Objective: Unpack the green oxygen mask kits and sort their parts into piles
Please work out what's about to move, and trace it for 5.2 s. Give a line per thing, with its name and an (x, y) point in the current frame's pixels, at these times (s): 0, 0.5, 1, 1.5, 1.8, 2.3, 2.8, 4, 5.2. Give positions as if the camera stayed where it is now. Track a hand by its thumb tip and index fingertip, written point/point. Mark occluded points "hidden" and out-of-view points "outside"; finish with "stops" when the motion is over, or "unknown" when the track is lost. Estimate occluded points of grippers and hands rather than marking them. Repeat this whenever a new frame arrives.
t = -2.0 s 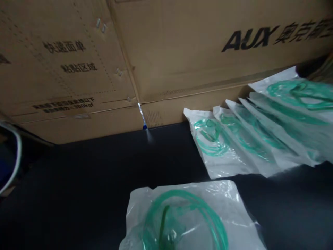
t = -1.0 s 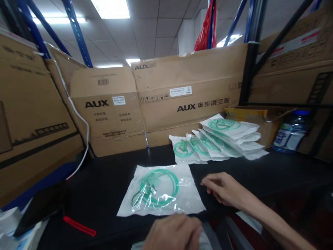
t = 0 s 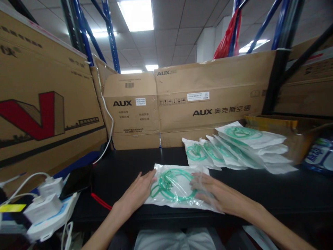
white plastic pouch: (180, 186) (174, 185) (153, 182) (166, 155) (168, 155) (168, 152) stops
coiled green tubing: (177, 185) (207, 187) (224, 187) (195, 188) (195, 188) (195, 188) (190, 184) (183, 186) (179, 189)
clear green oxygen mask: (166, 183) (194, 181) (208, 179) (183, 181) (183, 181) (183, 181) (180, 180) (173, 187) (169, 185)
green elastic strap: (157, 189) (183, 185) (203, 193) (174, 197) (174, 197) (174, 197) (171, 195) (178, 205) (175, 201)
left hand: (155, 178)/(158, 170) (147, 179)/(151, 173) (173, 176)/(166, 166) (179, 155)/(175, 150) (171, 153)/(168, 149) (168, 153)/(165, 148) (187, 172)/(182, 175) (177, 178)/(177, 184) (173, 176)/(173, 182)
right hand: (198, 197)/(190, 188) (226, 191)/(219, 188) (233, 187)/(225, 182) (215, 191)/(208, 186) (201, 192)/(196, 185) (202, 189)/(196, 182) (196, 183)/(193, 174) (185, 183)/(179, 185) (181, 184)/(176, 185)

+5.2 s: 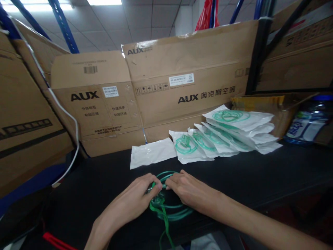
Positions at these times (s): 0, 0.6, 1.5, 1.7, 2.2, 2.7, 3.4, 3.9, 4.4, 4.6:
coiled green tubing: (171, 196) (174, 193) (180, 188) (181, 186) (188, 170) (180, 169) (177, 168) (121, 163) (109, 168) (111, 167)
clear green oxygen mask: (157, 195) (133, 194) (147, 203) stops
green elastic strap: (165, 224) (137, 225) (148, 245) stops
left hand: (161, 184)/(162, 189) (138, 179)/(140, 183) (160, 165)/(160, 168) (185, 169)/(183, 157) (174, 153)/(177, 149) (167, 157)/(167, 159) (166, 164)/(162, 170) (112, 155)/(109, 158) (106, 168)/(104, 165) (117, 173)/(117, 169)
right hand: (173, 188)/(167, 191) (168, 190)/(170, 184) (193, 173)/(186, 166) (192, 170)/(183, 160) (185, 149)/(176, 145) (186, 155)/(186, 155) (186, 162)/(189, 165) (129, 160)/(129, 163) (138, 165)/(138, 158) (145, 170)/(144, 163)

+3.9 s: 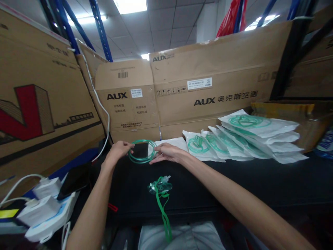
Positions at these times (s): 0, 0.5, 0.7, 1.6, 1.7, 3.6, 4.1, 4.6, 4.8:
coiled green tubing: (142, 151) (131, 155) stops
clear green oxygen mask: (161, 186) (161, 186) (161, 186) (160, 186) (159, 188) (173, 178) (172, 177) stops
green elastic strap: (164, 213) (164, 213) (164, 213) (162, 209) (164, 208) (176, 192) (176, 193) (171, 197) (169, 191)
left hand: (134, 145)/(132, 147) (129, 154)/(127, 152) (137, 160)/(137, 157) (159, 181)/(160, 180) (162, 178)/(161, 178) (167, 172)/(160, 185) (168, 174)/(161, 186) (168, 174)/(165, 179) (168, 169)/(166, 176)
right hand: (148, 149)/(148, 152) (155, 155)/(155, 150) (160, 161)/(159, 155) (162, 193)/(157, 180) (162, 193)/(157, 182) unknown

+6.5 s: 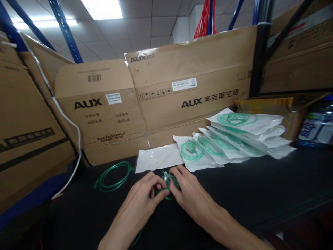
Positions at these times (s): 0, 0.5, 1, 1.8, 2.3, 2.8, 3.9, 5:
clear green oxygen mask: (170, 181) (168, 180) (169, 178) (172, 175) (171, 176) (169, 177) (163, 178) (166, 180)
green elastic strap: (160, 194) (159, 200) (162, 200) (143, 213) (150, 220) (96, 219) (89, 224) (89, 224)
metal nose clip: (166, 176) (160, 176) (164, 174) hidden hidden hidden (158, 175) (157, 176)
left hand: (168, 190)/(167, 190) (160, 188)/(161, 192) (162, 194)/(162, 198) (155, 191)/(145, 209) (144, 228)/(146, 207) (91, 213)/(94, 208) (156, 175)/(158, 186) (157, 175)/(162, 175)
right hand: (173, 180)/(167, 178) (167, 188)/(156, 177) (172, 185)/(160, 172) (175, 181)/(166, 168) (173, 181)/(164, 170) (172, 184)/(163, 172) (161, 179)/(157, 168) (162, 180)/(156, 173)

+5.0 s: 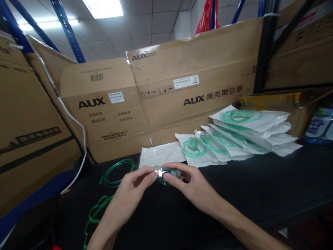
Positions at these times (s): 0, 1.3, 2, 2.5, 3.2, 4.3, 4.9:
clear green oxygen mask: (168, 176) (174, 174) (174, 177) (173, 183) (171, 188) (169, 190) (166, 193)
metal nose clip: (160, 172) (165, 168) (164, 168) (162, 171) (156, 177) (135, 213) (134, 222)
left hand: (159, 171)/(165, 171) (167, 175)/(169, 175) (167, 170)/(169, 174) (164, 174)/(167, 166) (160, 182)/(162, 171) (138, 230)/(141, 203) (160, 196)/(157, 189)
right hand: (164, 176)/(159, 170) (171, 170)/(163, 164) (172, 172)/(163, 165) (168, 171)/(161, 174) (164, 173)/(165, 189) (164, 184)/(168, 187) (161, 197)/(159, 180)

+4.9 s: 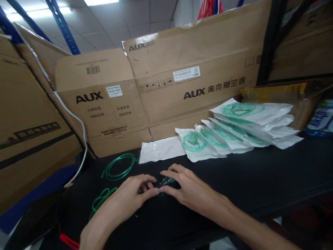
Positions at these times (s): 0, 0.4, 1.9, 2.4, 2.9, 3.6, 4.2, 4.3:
clear green oxygen mask: (166, 185) (166, 187) (145, 172) (145, 172) (145, 172) hidden hidden hidden
packaged green oxygen mask kit: (247, 110) (247, 110) (251, 107) (249, 107) (236, 87) (165, 143) (166, 146) (167, 149)
right hand: (161, 189)/(160, 173) (163, 190)/(157, 181) (226, 114)/(227, 110) (229, 116)/(230, 110) (230, 96)/(216, 89) (173, 166)/(166, 150) (200, 144)/(206, 152) (197, 146)/(207, 158)

